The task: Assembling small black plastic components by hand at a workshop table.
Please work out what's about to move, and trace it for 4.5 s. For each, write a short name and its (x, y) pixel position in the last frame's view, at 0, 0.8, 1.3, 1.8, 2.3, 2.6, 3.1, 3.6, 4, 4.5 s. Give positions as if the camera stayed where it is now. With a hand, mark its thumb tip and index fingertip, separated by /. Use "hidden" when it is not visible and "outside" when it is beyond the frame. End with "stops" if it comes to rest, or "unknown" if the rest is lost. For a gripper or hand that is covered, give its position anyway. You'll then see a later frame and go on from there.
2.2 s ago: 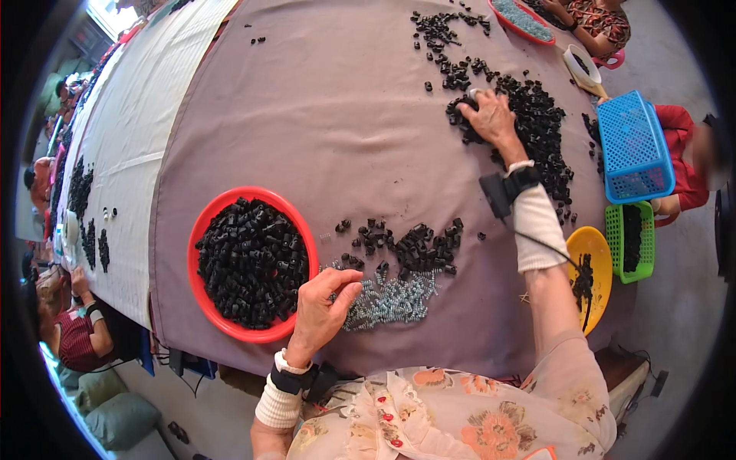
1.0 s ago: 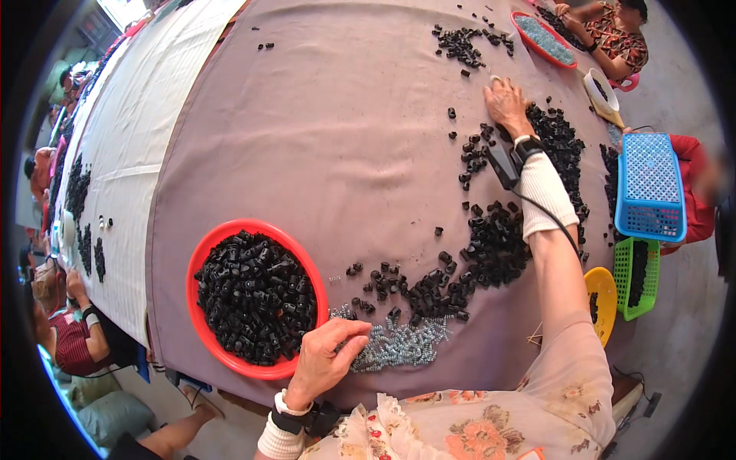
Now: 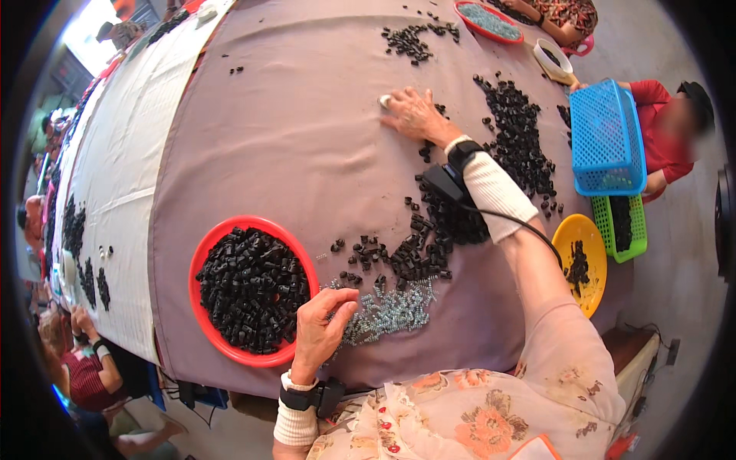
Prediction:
pile of black plastic caps: (449, 219) (449, 218) (449, 220) (439, 223) (435, 220) (407, 235) (410, 219) (411, 221) (408, 234) (406, 234)
left hand: (351, 303)/(353, 295) (347, 295)/(349, 287) (352, 300)/(355, 291) (353, 295)/(355, 286) (369, 307)/(369, 298) (371, 310)/(373, 302) (376, 305)/(377, 296) (364, 305)/(365, 294) stops
right hand: (383, 120)/(388, 102) (460, 134)/(466, 125) (469, 188)/(481, 180) (420, 174)/(424, 164) (455, 190)/(459, 182) (409, 198)/(427, 193) (474, 202)/(487, 202) (421, 159)/(433, 156) (428, 203)/(440, 201) (403, 183)/(408, 167)

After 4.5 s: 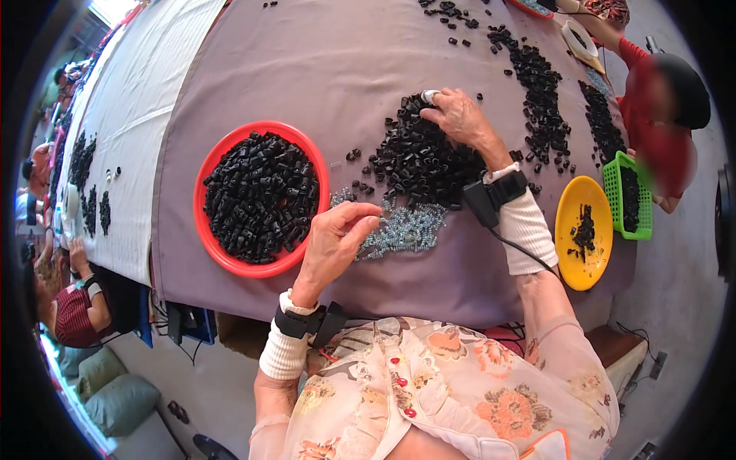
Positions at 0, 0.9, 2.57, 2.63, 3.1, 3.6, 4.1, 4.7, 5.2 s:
pile of black plastic caps: (421, 158) (438, 156) (448, 148) (444, 147) stops
small black plastic component: hidden hidden hidden hidden hidden hidden hidden (367, 193) (388, 185)
left hand: (373, 221)/(377, 213) (370, 218)/(373, 212) (358, 215)/(362, 208) (353, 212)/(358, 206) (332, 201)/(338, 194) (381, 216)/(384, 209) (338, 196)/(345, 190) (361, 194)/(368, 186) (384, 190)/(388, 186)
right hand: (422, 112)/(428, 99) (471, 136)/(476, 118) (426, 136)/(428, 119) (423, 141)/(424, 124) (407, 186)/(406, 173) (431, 166)/(433, 151) (419, 157)/(422, 144) (399, 179)/(401, 169) (393, 196)/(398, 186)

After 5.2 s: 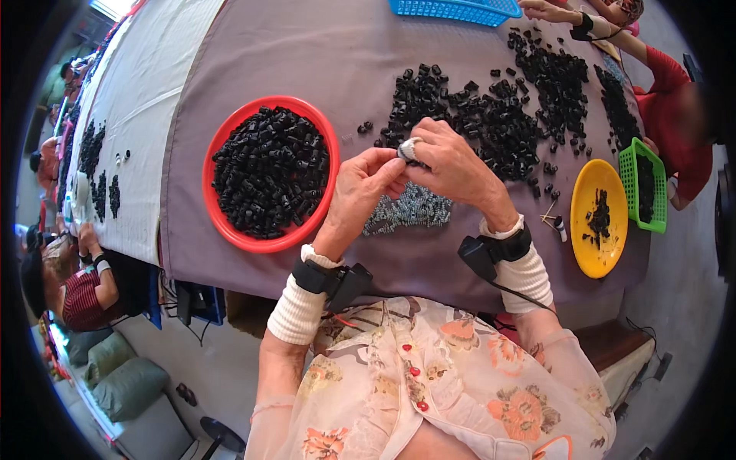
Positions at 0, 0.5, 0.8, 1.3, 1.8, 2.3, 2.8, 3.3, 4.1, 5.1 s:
blue plastic basket: (455, 9) (455, 9) (455, 9) (455, 9) outside outside (167, 78) stops
small black plastic component: (404, 158) (378, 165) (377, 168) (390, 176) (402, 177) (397, 178) (379, 181) (371, 171) (376, 164) (400, 170)
left hand: (399, 162)/(404, 159) (370, 171)/(376, 156) (371, 175)/(376, 161) (389, 182)/(393, 169) (400, 181)/(404, 175) (398, 185)/(401, 176) (380, 188)/(383, 175) (370, 177)/(373, 164) (369, 169)/(372, 158) (394, 174)/(398, 162)
right hand: (409, 169)/(414, 159) (422, 170)/(418, 171) (418, 172)/(415, 171) (473, 33)/(483, 21) (468, 28)/(471, 13) (440, 22)/(445, 21) (292, 65)/(284, 27) (436, 88)/(434, 81) (435, 170)/(437, 169) (413, 168)/(414, 163)

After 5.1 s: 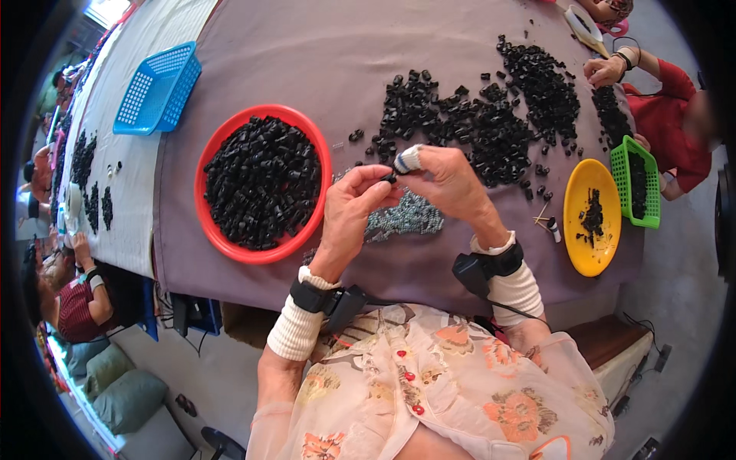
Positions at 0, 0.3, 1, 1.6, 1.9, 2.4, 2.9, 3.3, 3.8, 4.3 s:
small black plastic component: (390, 178) (387, 187) (385, 185) (354, 176) (347, 174) stops
left hand: (384, 182)/(388, 170) (384, 190)/(388, 179) (388, 189)/(389, 179) (354, 181)/(357, 168) (346, 178)/(348, 166) (341, 178)/(343, 164) unknown
right hand: (403, 176)/(404, 171) (402, 186)/(404, 177) (391, 182)/(390, 168) (414, 155)/(416, 148) (409, 155)/(415, 152) (386, 169)/(389, 165) (382, 163)/(391, 154) (401, 181)/(402, 176) (409, 173)/(413, 170) (390, 166)/(394, 158)

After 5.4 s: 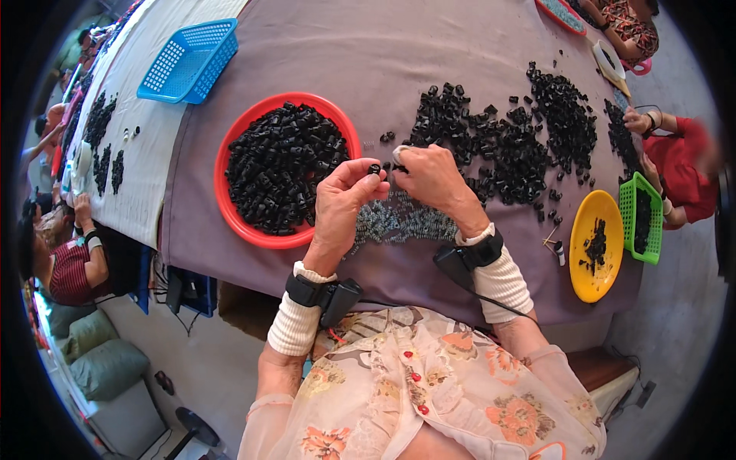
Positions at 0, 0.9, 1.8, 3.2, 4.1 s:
small black plastic component: (374, 169) (391, 168) (412, 170) hidden hidden
left hand: (371, 174)/(374, 162) (391, 170)/(392, 160) (412, 176)/(414, 162) (377, 183)/(380, 169) (314, 154)/(322, 134)
right hand: (396, 169)/(406, 164) (405, 176)/(413, 176) (424, 176)/(432, 164) (377, 183)/(384, 172) (339, 158)/(344, 151)

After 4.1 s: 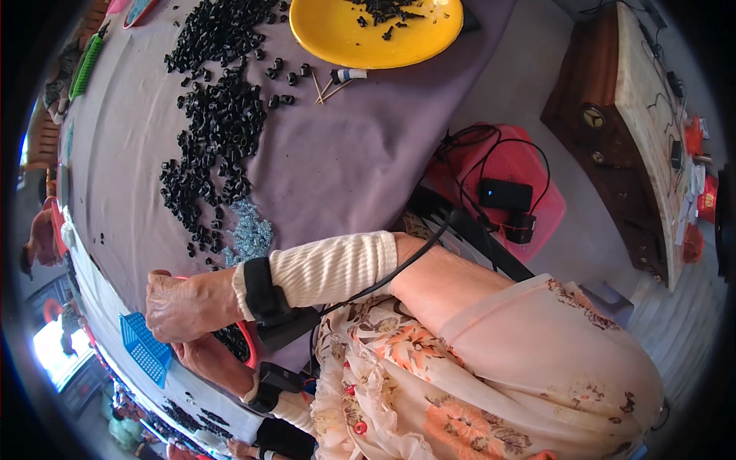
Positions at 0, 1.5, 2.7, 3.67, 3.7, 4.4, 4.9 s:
small black plastic component: hidden (201, 285) hidden (203, 282) (202, 281) (214, 259) (210, 260)
left hand: (181, 329)/(173, 315) (206, 291)/(199, 279) (193, 303)/(192, 290) (206, 290)/(202, 276) (207, 290)/(202, 275) (215, 270)/(216, 256) (216, 267)/(213, 253)
right hand: (181, 320)/(178, 313) (205, 282)/(202, 277) (196, 299)/(196, 290) (210, 282)/(199, 269) (210, 283)/(198, 270) (221, 265)/(210, 254) (210, 262)/(209, 249)

